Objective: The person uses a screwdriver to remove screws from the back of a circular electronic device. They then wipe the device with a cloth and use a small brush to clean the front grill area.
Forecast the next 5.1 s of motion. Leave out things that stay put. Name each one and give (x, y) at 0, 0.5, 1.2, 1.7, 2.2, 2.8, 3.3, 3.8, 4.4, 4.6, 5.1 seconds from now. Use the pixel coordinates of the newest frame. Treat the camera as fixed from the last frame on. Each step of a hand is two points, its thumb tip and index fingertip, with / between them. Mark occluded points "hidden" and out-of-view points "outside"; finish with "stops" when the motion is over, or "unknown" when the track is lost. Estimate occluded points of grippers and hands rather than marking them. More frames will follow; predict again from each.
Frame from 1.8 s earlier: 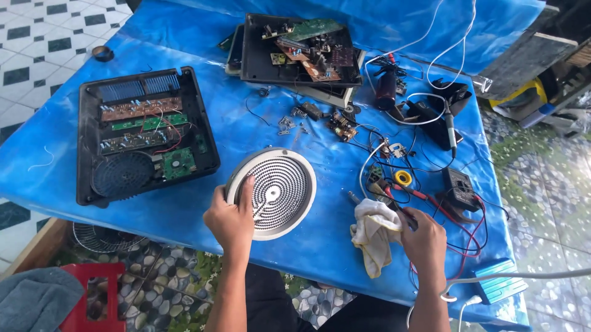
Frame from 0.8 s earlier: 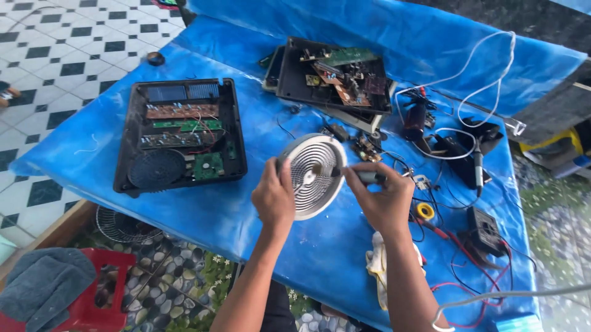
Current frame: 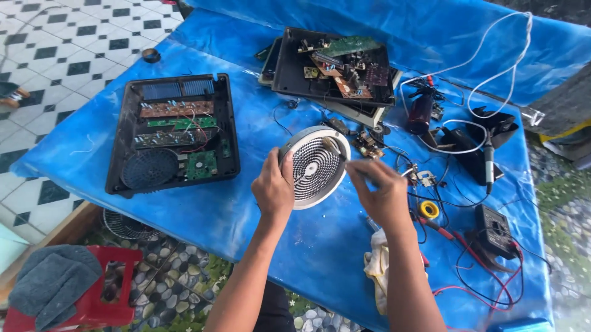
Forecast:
small black-handled brush: (350, 164) (351, 189) (347, 180) (327, 192) (332, 200) (332, 201) (344, 196) (335, 203) (342, 197) (338, 198) (326, 209)
left hand: (292, 155)/(280, 150) (291, 156)/(279, 150) (297, 162)/(284, 156) (297, 165)/(284, 157) (295, 167)/(282, 159) (302, 169)/(288, 160) (298, 170)/(285, 161) (291, 172)/(280, 162) (290, 174)/(280, 164) (296, 176)/(283, 163) (294, 178)/(281, 165)
right hand: (347, 170)/(344, 168) (349, 188)/(345, 186) (345, 184)/(343, 178) (323, 199)/(321, 196) (330, 198)/(325, 197) (332, 200)/(328, 203) (348, 195)/(343, 195) (326, 204)/(326, 198) (345, 202)/(339, 208) (330, 203)/(325, 199) (320, 215)/(318, 200)

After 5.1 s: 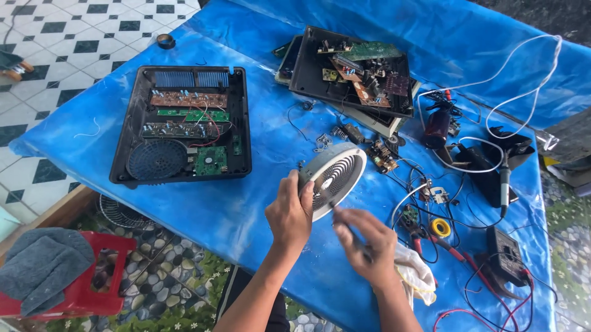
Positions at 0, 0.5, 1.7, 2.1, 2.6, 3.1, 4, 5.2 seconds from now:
round white heating plate with spiral coil: (332, 181) (331, 181) (323, 180) stops
small black-handled brush: (344, 223) (371, 198) (363, 203) (369, 201) (357, 207) (338, 222) (353, 215) (358, 207)
left hand: (310, 186)/(297, 171) (311, 185)/(298, 175) (300, 181)/(290, 172) (299, 182)/(289, 172) stops
right hand: (337, 229)/(336, 213) (373, 195)/(361, 192) (356, 201)/(353, 204) (363, 198)/(361, 198) (353, 203)/(350, 212) (335, 213)/(329, 222) (348, 210)/(344, 215) (351, 205)/(349, 205)

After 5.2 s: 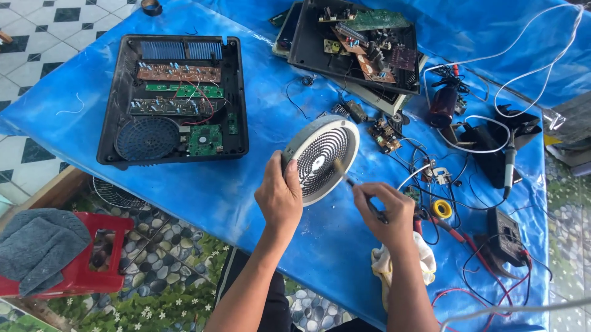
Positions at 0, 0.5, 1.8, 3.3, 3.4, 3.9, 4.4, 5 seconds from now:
small black-handled brush: (360, 191) (360, 198) (371, 189) (374, 189) (382, 179) (376, 179) (361, 196) (375, 192)
left hand: (295, 162)/(285, 151) (293, 162)/(284, 151) (294, 164)/(286, 154) (296, 164)/(285, 152) (295, 164)/(285, 152) (298, 163)/(288, 153) (302, 167)/(290, 154) (305, 167)/(293, 155)
right hand: (353, 188)/(351, 188) (355, 196)/(354, 193) (367, 187)/(361, 183) (371, 185)/(366, 181) (381, 178)/(376, 173) (376, 176)/(368, 172) (363, 188)/(354, 196) (370, 186)/(362, 187)

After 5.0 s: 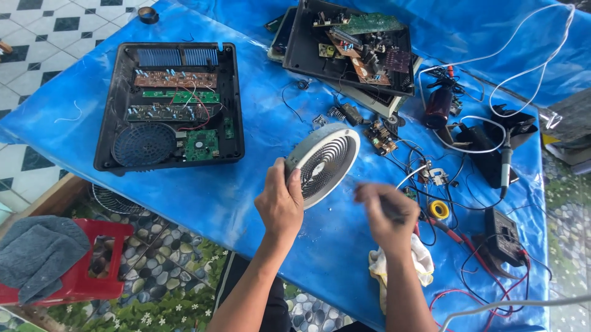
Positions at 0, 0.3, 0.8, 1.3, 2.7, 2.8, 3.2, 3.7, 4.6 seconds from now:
small black-handled brush: (368, 195) (347, 202) (368, 184) (382, 178) (359, 193) (340, 202) (381, 179) (347, 208) (374, 178)
right hand: (363, 188)/(355, 190) (331, 197)/(329, 197) (360, 180)/(354, 179) (384, 179)/(377, 173) (348, 189)/(342, 186) (332, 205)/(329, 204) (386, 178)/(375, 175) (345, 210)/(341, 212) (375, 181)/(368, 172)

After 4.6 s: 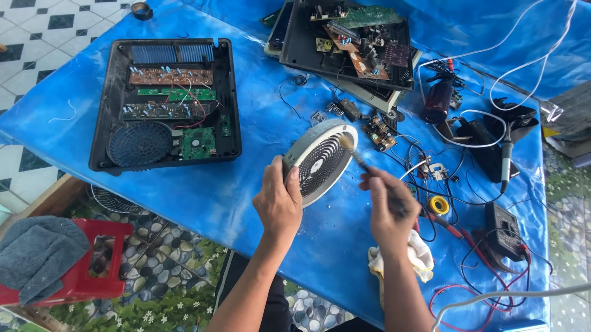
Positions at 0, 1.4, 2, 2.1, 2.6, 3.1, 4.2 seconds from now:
round white heating plate with spiral coil: (319, 163) (317, 163) (315, 161) (315, 162) (315, 161) (317, 163) (368, 214)
small black-handled brush: (372, 175) (353, 196) (338, 212) (352, 204) (343, 207) (345, 199) (431, 189)
left hand: (296, 169)/(285, 158) (293, 169)/(281, 158) (287, 167)/(276, 156) (288, 167)/(278, 155) (287, 168)/(276, 156) (293, 170)/(280, 158) (395, 259)/(379, 230)
right hand: (373, 177)/(366, 169) (351, 184)/(344, 201) (330, 203)/(326, 209) (349, 196)/(344, 201) (340, 199)/(332, 204) (344, 188)/(336, 202) (408, 179)/(400, 188)

